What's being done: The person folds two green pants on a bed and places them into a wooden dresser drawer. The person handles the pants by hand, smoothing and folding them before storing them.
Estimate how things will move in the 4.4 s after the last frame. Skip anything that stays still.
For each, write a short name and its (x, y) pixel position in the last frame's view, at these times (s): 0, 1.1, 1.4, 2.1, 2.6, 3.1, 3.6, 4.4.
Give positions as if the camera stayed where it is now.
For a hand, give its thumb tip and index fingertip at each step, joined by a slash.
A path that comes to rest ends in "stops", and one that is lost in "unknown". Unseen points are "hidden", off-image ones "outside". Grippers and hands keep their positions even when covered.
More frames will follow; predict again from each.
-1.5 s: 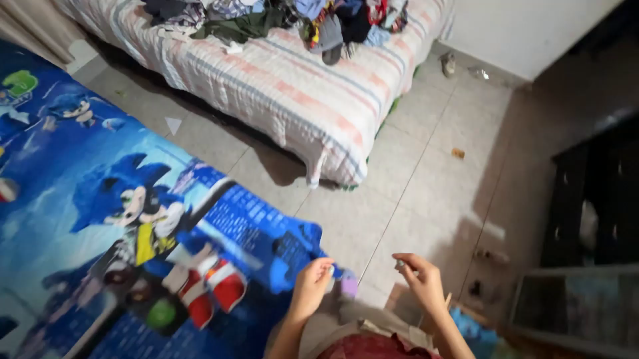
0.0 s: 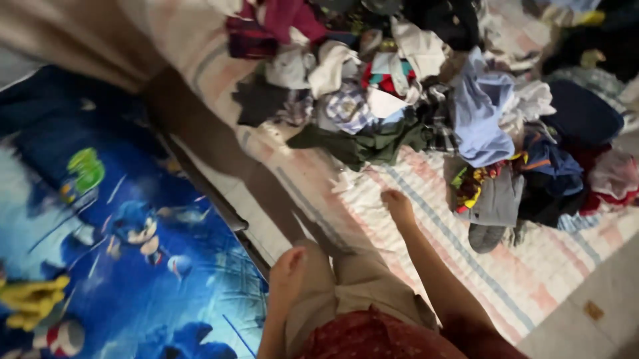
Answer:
olive green long-sleeved garment: (364, 143) (436, 232) (459, 350) outside (455, 346) (406, 246) (402, 248) (422, 241)
left hand: (302, 259)/(302, 248) (415, 226)/(458, 211) (395, 295)/(423, 281) (380, 341)/(380, 329) (407, 351)/(417, 345) (355, 228)/(353, 213) (374, 204)/(375, 193) unknown
right hand: (385, 196)/(382, 196) (434, 262)/(434, 245) outside outside outside (455, 193)/(463, 190) (439, 329)/(445, 335) (500, 297)/(505, 304)

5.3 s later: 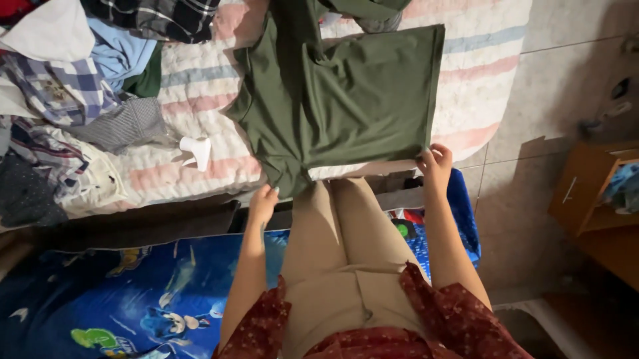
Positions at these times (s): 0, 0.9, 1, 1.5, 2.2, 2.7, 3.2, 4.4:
olive green long-sleeved garment: (339, 98) (336, 82) (336, 75) (336, 88) stops
left hand: (274, 186)/(270, 192) (285, 63)/(272, 47) (314, 94)/(310, 70) (266, 166)/(255, 162) (263, 154)/(275, 152) (270, 100)/(277, 95) (267, 111)/(268, 108) (258, 125)/(252, 117)
right hand: (429, 149)/(434, 148) (380, 70)/(392, 50) (339, 101)/(347, 75) (431, 140)/(442, 132) (439, 136)/(443, 121) (431, 114)/(429, 118) (430, 113)/(434, 112) (355, 161)/(348, 147)

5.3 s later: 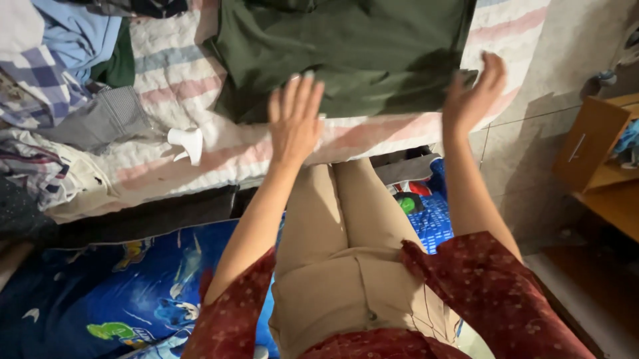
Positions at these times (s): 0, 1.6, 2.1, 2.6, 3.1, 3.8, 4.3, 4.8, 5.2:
olive green long-sleeved garment: (344, 58) (354, 60) (352, 68) (338, 71) (334, 69) (334, 73) (352, 69) (360, 66) (351, 72)
right hand: (453, 76)/(477, 52) (462, 24)/(465, 14) (462, 57)/(457, 42) (365, 5)/outside (373, 30)/(372, 22) (388, 196)/(378, 192) (454, 84)/(471, 56) (462, 74)/(484, 50) (450, 103)/(468, 78)

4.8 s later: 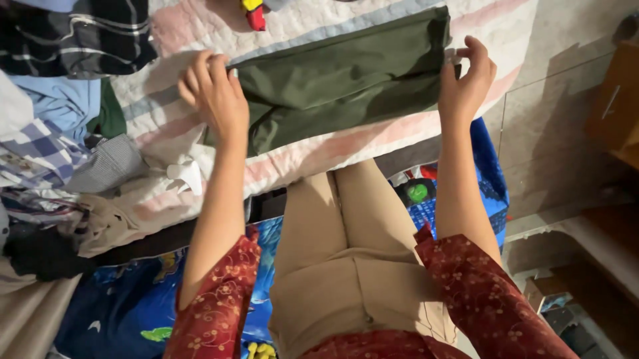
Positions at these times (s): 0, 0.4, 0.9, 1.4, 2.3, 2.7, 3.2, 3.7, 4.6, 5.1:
olive green long-sleeved garment: (334, 82) (328, 86) (328, 86) (330, 82) (331, 81) (330, 83) (331, 84) (331, 82) (323, 87) (292, 100)
left hand: (237, 75)/(229, 66) (285, 139)/(274, 123) (255, 133)/(255, 126) (251, 150)/(251, 126) (285, 138)/(284, 138) (277, 112)/(276, 103) (289, 118)/(281, 104) (288, 114)/(285, 103) (420, 88)/(413, 47) (319, 100)/(317, 76)
right hand: (448, 68)/(468, 40) (439, 100)/(454, 72) (435, 81)/(447, 60) (428, 82)/(449, 60) (446, 110)/(451, 105) (423, 84)/(437, 66) (428, 93)/(437, 74) (434, 70)/(451, 50) (426, 71)/(437, 38) (355, 119)/(349, 88)

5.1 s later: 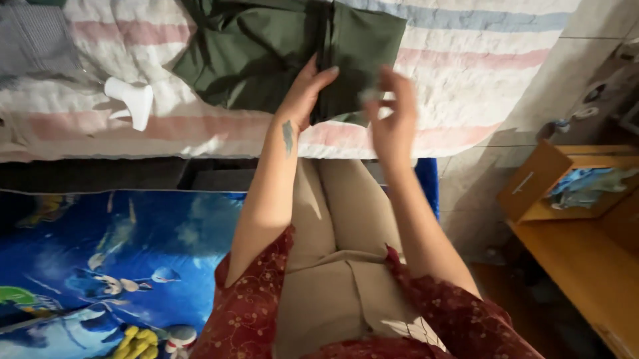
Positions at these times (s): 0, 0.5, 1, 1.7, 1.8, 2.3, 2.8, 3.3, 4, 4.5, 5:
olive green long-sleeved garment: (305, 58) (301, 66) (306, 65) (285, 59) (281, 63) (276, 65) (309, 75) (304, 74) (311, 53) (318, 24) (557, 249)
left hand: (331, 71)/(334, 47) (333, 80)/(333, 53) (384, 90)/(395, 68) (362, 83)/(344, 38) (335, 82)/(336, 40) (328, 83)/(316, 58) (310, 123)/(308, 119) (301, 121)/(301, 129) (300, 93)/(302, 59) (298, 52)/(309, 3) (557, 243)/(564, 242)
right hand: (367, 105)/(378, 67) (367, 79)/(373, 66) (430, 87)/(406, 71) (345, 117)/(356, 83) (352, 110)/(350, 84) (343, 46)/(339, 18) (356, 68)/(364, 48) (358, 104)/(342, 80) (391, 54)/(383, 49) (306, 64)/(318, 47) (509, 275)/(565, 261)

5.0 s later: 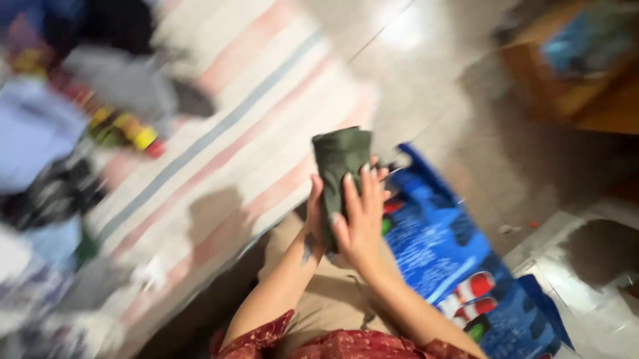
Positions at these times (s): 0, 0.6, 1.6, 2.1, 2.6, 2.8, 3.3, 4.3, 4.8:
olive green long-sleeved garment: (341, 175) outside outside outside outside outside outside hidden hidden
left hand: (316, 177)/(364, 162) outside outside outside outside outside outside outside outside
right hand: (335, 214)/(351, 178) outside outside outside outside outside outside outside/(636, 89) outside

